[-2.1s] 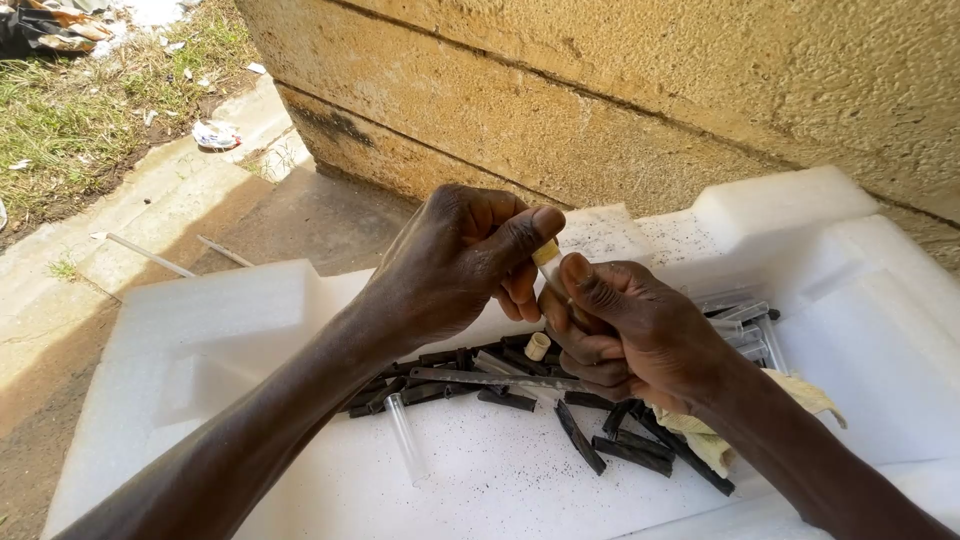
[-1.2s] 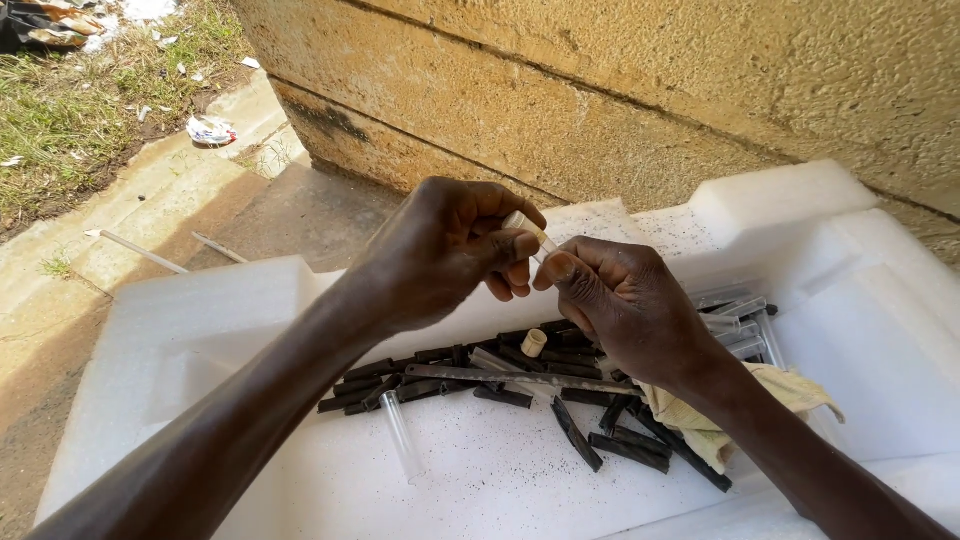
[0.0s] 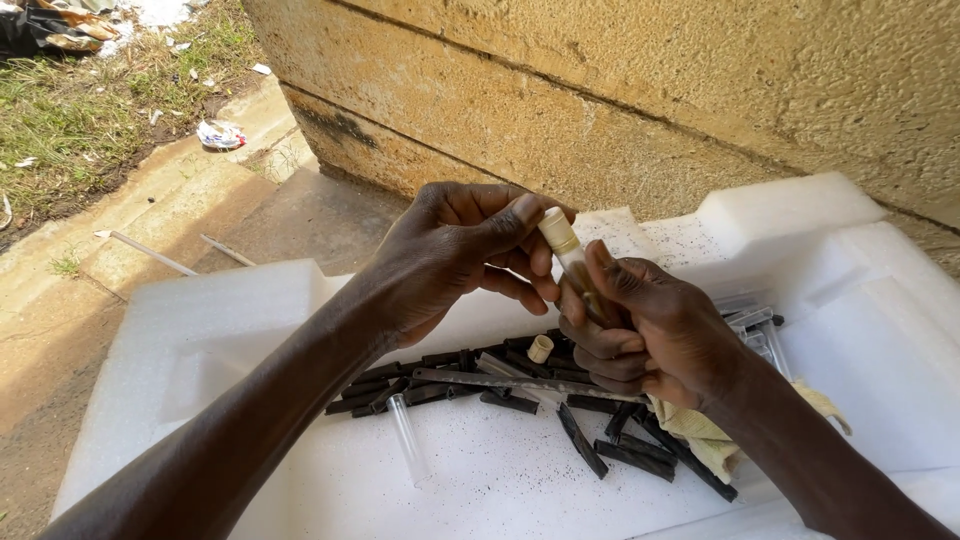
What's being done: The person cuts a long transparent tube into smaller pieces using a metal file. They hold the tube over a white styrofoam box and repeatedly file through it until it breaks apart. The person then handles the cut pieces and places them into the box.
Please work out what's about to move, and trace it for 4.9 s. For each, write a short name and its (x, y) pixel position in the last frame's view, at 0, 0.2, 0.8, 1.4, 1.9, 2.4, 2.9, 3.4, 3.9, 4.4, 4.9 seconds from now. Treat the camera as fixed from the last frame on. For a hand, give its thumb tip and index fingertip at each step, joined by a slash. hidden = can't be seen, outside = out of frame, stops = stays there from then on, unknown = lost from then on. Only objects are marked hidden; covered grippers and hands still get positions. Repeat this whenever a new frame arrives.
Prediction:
short clear tube with cream cap: (578, 270) (581, 272) (564, 291) (571, 271) (569, 274) (571, 284) (575, 277) (558, 296) (548, 245) (559, 302) (526, 336)
left hand: (544, 200)/(565, 254) (556, 224)/(592, 231) (559, 215)/(541, 277) (546, 213)/(553, 264) (541, 204)/(542, 273) (548, 222)/(546, 275) (539, 227)/(564, 218) (534, 237)/(534, 238) (495, 227)/(491, 235) (543, 324)/(547, 318) (470, 362)/(488, 357)
right hand: (594, 251)/(571, 322) (598, 251)/(587, 331) (569, 263)/(541, 321) (586, 249)/(558, 317) (586, 251)/(551, 316) (584, 262)/(555, 325) (588, 253)/(558, 323) (564, 268)/(539, 322) (616, 229)/(593, 237) (618, 224)/(587, 259) (572, 293)/(567, 303)

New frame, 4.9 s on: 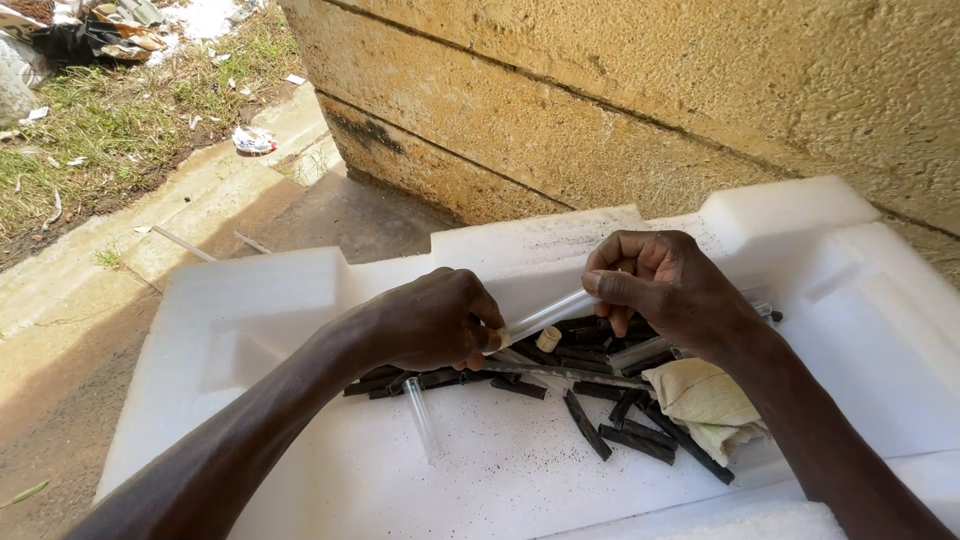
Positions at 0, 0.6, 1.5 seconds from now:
short clear tube with cream cap: (543, 318) (543, 320) (518, 354)
left hand: (490, 340)/(507, 338) (466, 346)/(490, 347) (443, 356)/(454, 341)
right hand: (586, 278)/(582, 288) (601, 271)/(588, 290) (566, 370)/(549, 351)

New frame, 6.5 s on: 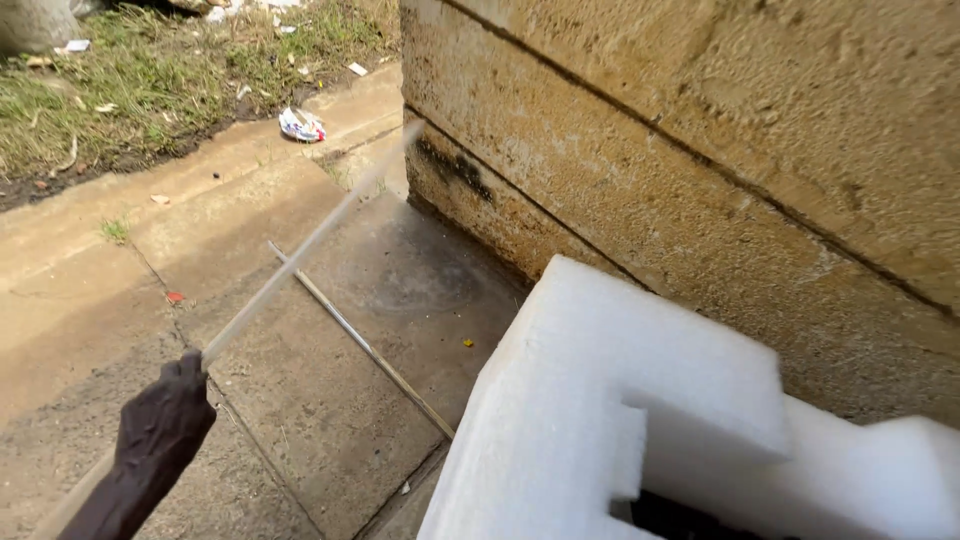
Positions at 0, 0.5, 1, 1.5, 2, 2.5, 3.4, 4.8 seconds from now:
long transparent tube: (225, 339) (425, 294) (479, 405) (486, 385) (512, 363) stops
left hand: (205, 382)/(199, 372) (370, 360)/(382, 300) (455, 426)/(443, 412) (443, 407)/(421, 397) (555, 372)/(531, 323) (647, 309)/(567, 307) (633, 380)/(616, 373) (691, 377)/(678, 358)

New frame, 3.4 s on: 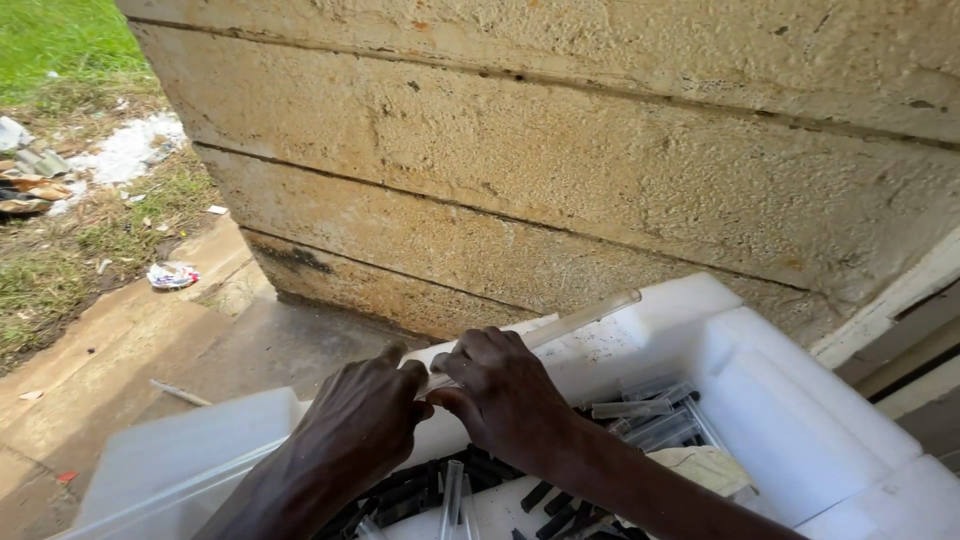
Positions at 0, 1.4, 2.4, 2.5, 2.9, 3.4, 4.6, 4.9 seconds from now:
long transparent tube: (285, 447) (297, 441) (299, 435) (302, 434) (304, 429) (306, 433) (325, 427) (325, 426)
metal hacksaw blade: (479, 532) (479, 532) (706, 446) (629, 346) (588, 281) (544, 307) (534, 320) (524, 309)
pale yellow cloth: (699, 469) (699, 469) (778, 457) (819, 445) (705, 401) (641, 427) (608, 417) (578, 369)
left hand: (429, 408)/(413, 407) (480, 386)/(471, 369) (473, 379)/(468, 366) (477, 378)/(470, 367) (500, 369)/(458, 391) (508, 363)/(501, 359) (531, 348)/(523, 352) (519, 356)/(518, 346)
right hand: (431, 403)/(435, 369) (627, 459)/(615, 433) (759, 470)/(720, 423) (776, 424)/(747, 389) (673, 352)/(668, 346) (623, 390)/(628, 370) (613, 405)/(611, 378) (596, 379)/(594, 372)

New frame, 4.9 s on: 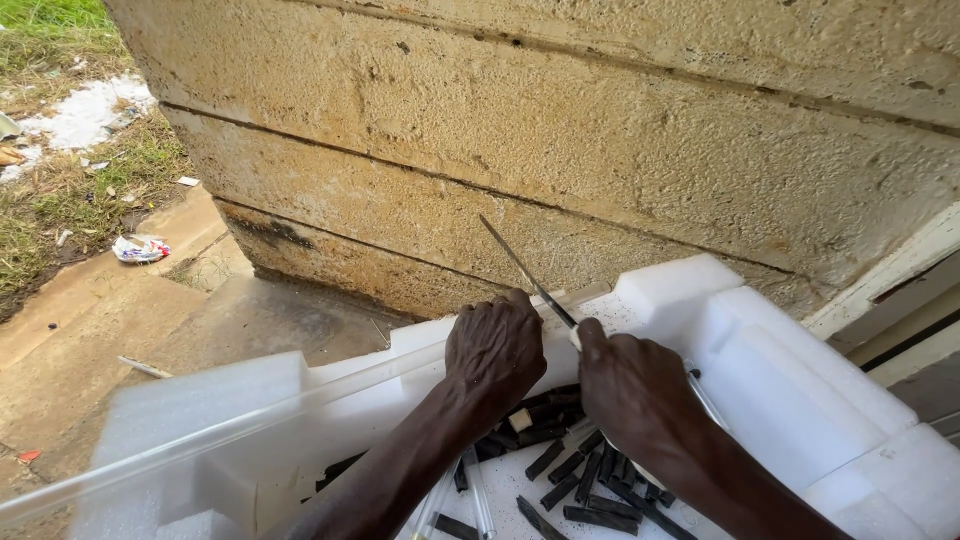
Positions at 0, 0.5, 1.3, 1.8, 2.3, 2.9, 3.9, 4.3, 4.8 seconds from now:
long transparent tube: (315, 399) (307, 398) (304, 405) (301, 401) (293, 399) (287, 406) (284, 401) (257, 425) (293, 401)
metal hacksaw blade: (531, 278) (538, 295) (518, 266) (546, 297) (518, 273) (505, 262) (530, 289) (512, 272) (562, 316)
pale yellow cloth: (579, 342) (599, 369) (618, 424) (630, 447) (615, 434) (606, 407) (630, 450) (617, 422) (652, 472)
left hand: (516, 330)/(515, 320) (515, 310)/(519, 324) (533, 328)/(519, 323) (512, 308)/(518, 327) (520, 324)/(511, 320) (522, 329)/(513, 323) (509, 306)/(516, 328) (526, 305)/(524, 334) (523, 330)/(515, 328)
right hand: (594, 353)/(592, 346) (617, 381)/(612, 372) (574, 346)/(582, 337) (620, 390)/(620, 370) (581, 363)/(586, 344) (560, 337)/(569, 323) (606, 372)/(602, 357) (581, 344)/(587, 330) (647, 418)/(652, 394)

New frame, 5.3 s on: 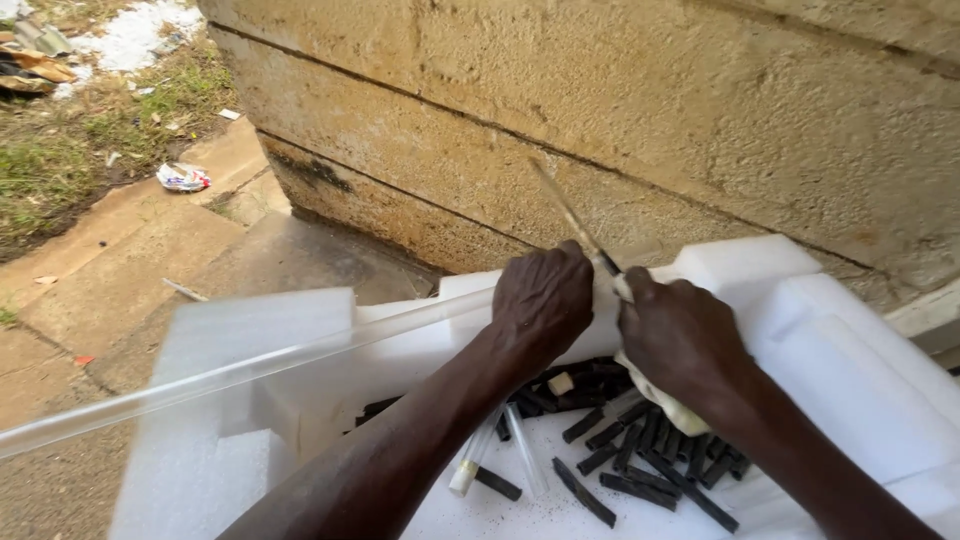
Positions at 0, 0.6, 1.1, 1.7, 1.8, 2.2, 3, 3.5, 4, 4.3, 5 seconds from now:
metal hacksaw blade: (579, 224) (579, 222) (636, 279) (589, 240) (625, 276) (570, 223) (567, 220) (619, 279) (654, 241) (651, 268) (683, 231)
pale yellow cloth: (665, 399) (673, 390) (727, 450) (684, 424) (720, 452) (664, 392) (663, 396) (712, 461) (763, 416) (759, 448) (770, 423)
left hand: (582, 291)/(570, 288) (587, 265)/(579, 287) (579, 270)/(585, 298) (587, 285)/(578, 285) (592, 287)/(583, 290) (584, 288)/(579, 287) (582, 262)/(578, 274) (574, 266)/(579, 280) (571, 294)/(573, 286) (574, 297)/(573, 287) (571, 289)/(572, 283)
right hand: (629, 313)/(636, 292) (641, 302)/(647, 297) (723, 406)/(714, 372) (661, 353)/(660, 327) (732, 423)/(715, 391) (627, 315)/(637, 295) (624, 300)/(628, 289) (705, 402)/(701, 366) (721, 354)/(717, 357) (722, 393)/(721, 382) (749, 392)/(754, 358)

